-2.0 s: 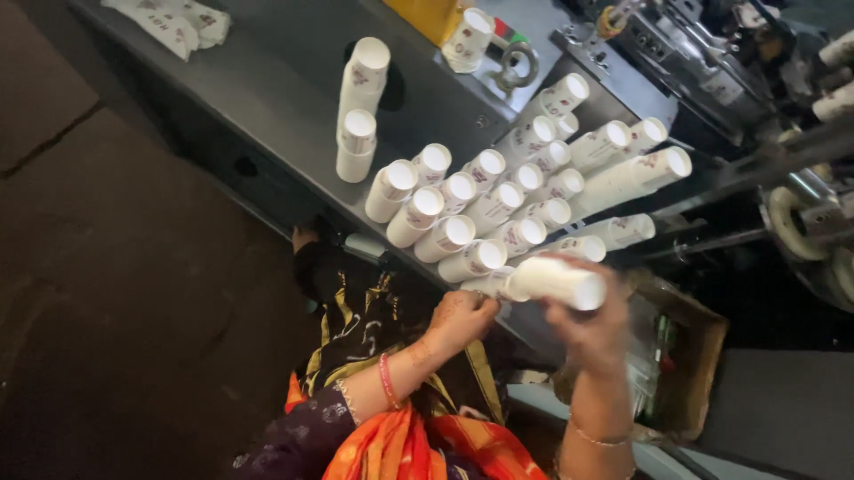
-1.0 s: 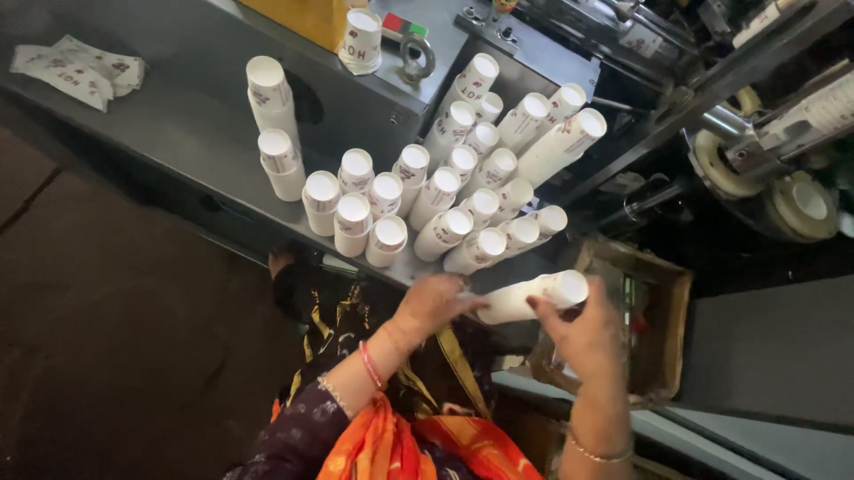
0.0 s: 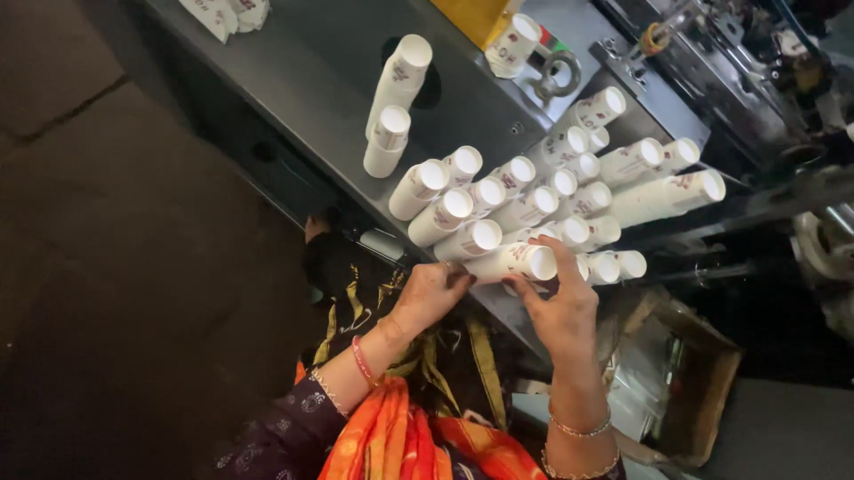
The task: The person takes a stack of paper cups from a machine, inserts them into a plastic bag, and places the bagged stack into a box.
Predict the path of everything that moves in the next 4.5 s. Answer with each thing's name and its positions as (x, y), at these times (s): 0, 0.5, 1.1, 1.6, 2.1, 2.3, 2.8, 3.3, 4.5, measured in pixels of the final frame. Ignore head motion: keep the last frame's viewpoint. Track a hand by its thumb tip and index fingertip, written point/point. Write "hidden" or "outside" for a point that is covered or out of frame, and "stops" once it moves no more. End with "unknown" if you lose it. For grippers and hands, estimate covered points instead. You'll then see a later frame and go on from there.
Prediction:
medium stack of white paper cups: (399, 80) (399, 80) (399, 80) (411, 54) (339, 34) (339, 64) (511, 303) (551, 299) (639, 326)
left hand: (471, 275)/(464, 276) (486, 272)/(482, 283) (403, 215)/(405, 222) (430, 65)/(408, 28) (351, 62)/(327, 28) (353, 112)/(325, 89) (494, 328)/(495, 292) (493, 316)/(488, 311) (497, 301)/(481, 318)
right hand: (511, 277)/(538, 239) (498, 274)/(536, 234) (568, 340)/(601, 309) (527, 328)/(555, 310) (530, 324)/(555, 304) (529, 322)/(555, 301) (607, 349)/(630, 314) (549, 321)/(584, 284) (584, 321)/(635, 296)

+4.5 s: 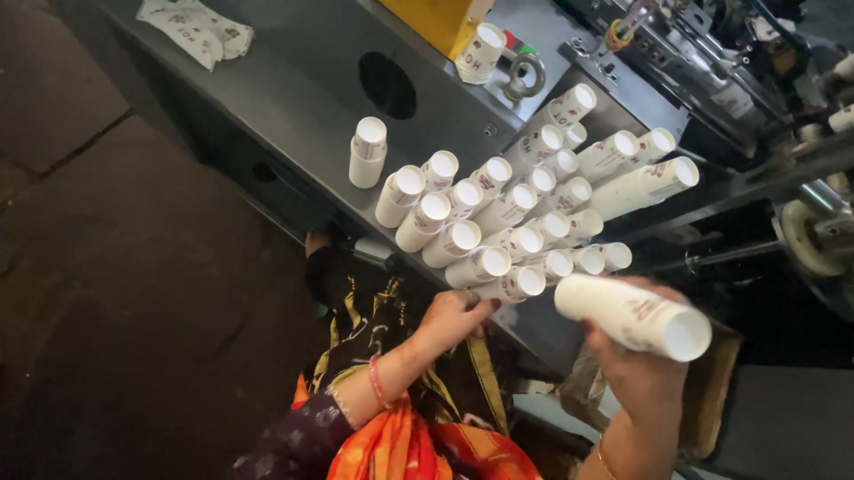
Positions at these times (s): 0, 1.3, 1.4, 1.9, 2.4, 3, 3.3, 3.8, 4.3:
medium stack of white paper cups: (630, 316) (526, 319) (526, 319) hidden hidden (529, 324) (559, 316) (578, 303) (578, 303)
tall stack of white paper cups: (643, 188) (637, 188) (645, 187) (572, 328) (571, 325) (680, 379) (647, 396) (515, 307) (506, 291)
left hand: (493, 302)/(480, 320) (469, 323)/(465, 327) (469, 325)/(464, 332) (500, 333)/(493, 339) (517, 336)/(504, 345) (508, 335)/(483, 339) (528, 335)/(513, 332) (472, 329)/(463, 330) (480, 307)/(467, 309)
right hand: (576, 315)/(622, 286) (602, 206)/(631, 184) (610, 206)/(647, 178) (559, 342)/(581, 309) (544, 345)/(560, 310) (603, 349)/(621, 330) (596, 390)/(625, 356) (490, 322)/(513, 308) (511, 319)/(535, 298)

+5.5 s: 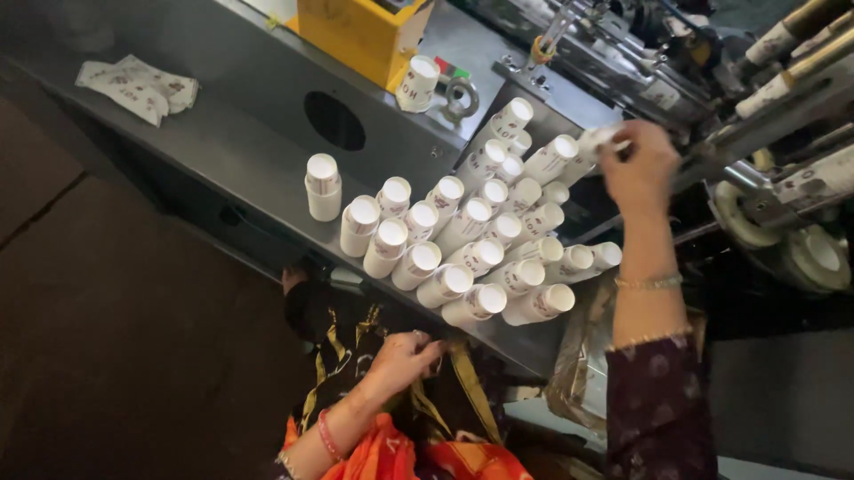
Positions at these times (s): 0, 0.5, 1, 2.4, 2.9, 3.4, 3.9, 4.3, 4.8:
medium stack of white paper cups: (539, 305) (539, 305) (539, 305) (539, 305) (539, 305) (507, 331) stops
clear plastic bag: hidden hidden hidden (624, 350) (505, 386) (497, 419) (505, 404) (492, 418) (529, 379)
left hand: (445, 342)/(433, 359) (446, 366)/(440, 370) (447, 374)/(440, 380) (520, 392)/(507, 400) (489, 347)/(488, 347) (483, 399)/(479, 393) (486, 389)/(507, 367) (496, 397)/(492, 411) (499, 365)/(505, 363)
right hand: (609, 145)/(624, 134) (607, 163)/(608, 157) (710, 377)/(711, 369) (627, 346)/(629, 331) (558, 385)/(545, 375) (526, 344)/(542, 328) (505, 404)/(501, 405) (504, 392)/(503, 394) (540, 353)/(540, 351)

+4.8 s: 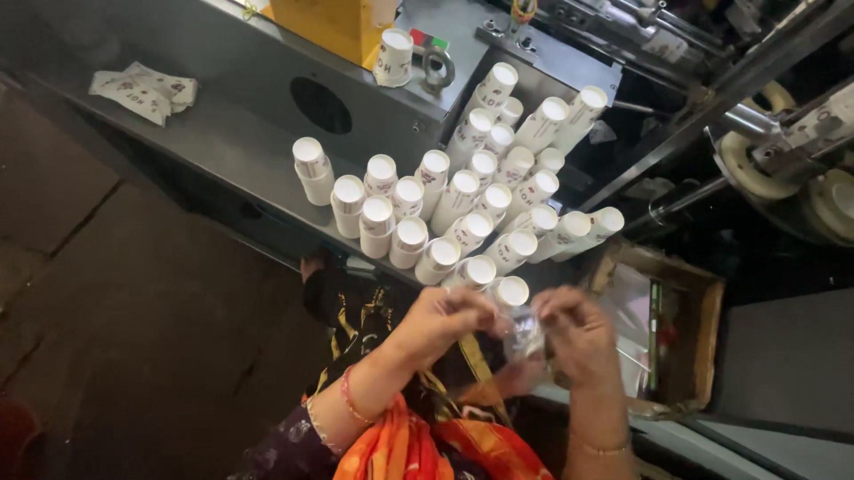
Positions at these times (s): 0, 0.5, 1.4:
medium stack of white paper cups: (504, 295) (471, 364) (537, 394)
clear plastic bag: (523, 341) (470, 378) (537, 391)
left hand: (491, 328)/(497, 326) (463, 327)/(462, 321) (518, 389)/(519, 370)
right hand: (537, 316)/(536, 313) (499, 313)/(501, 307) (548, 428)/(575, 413)

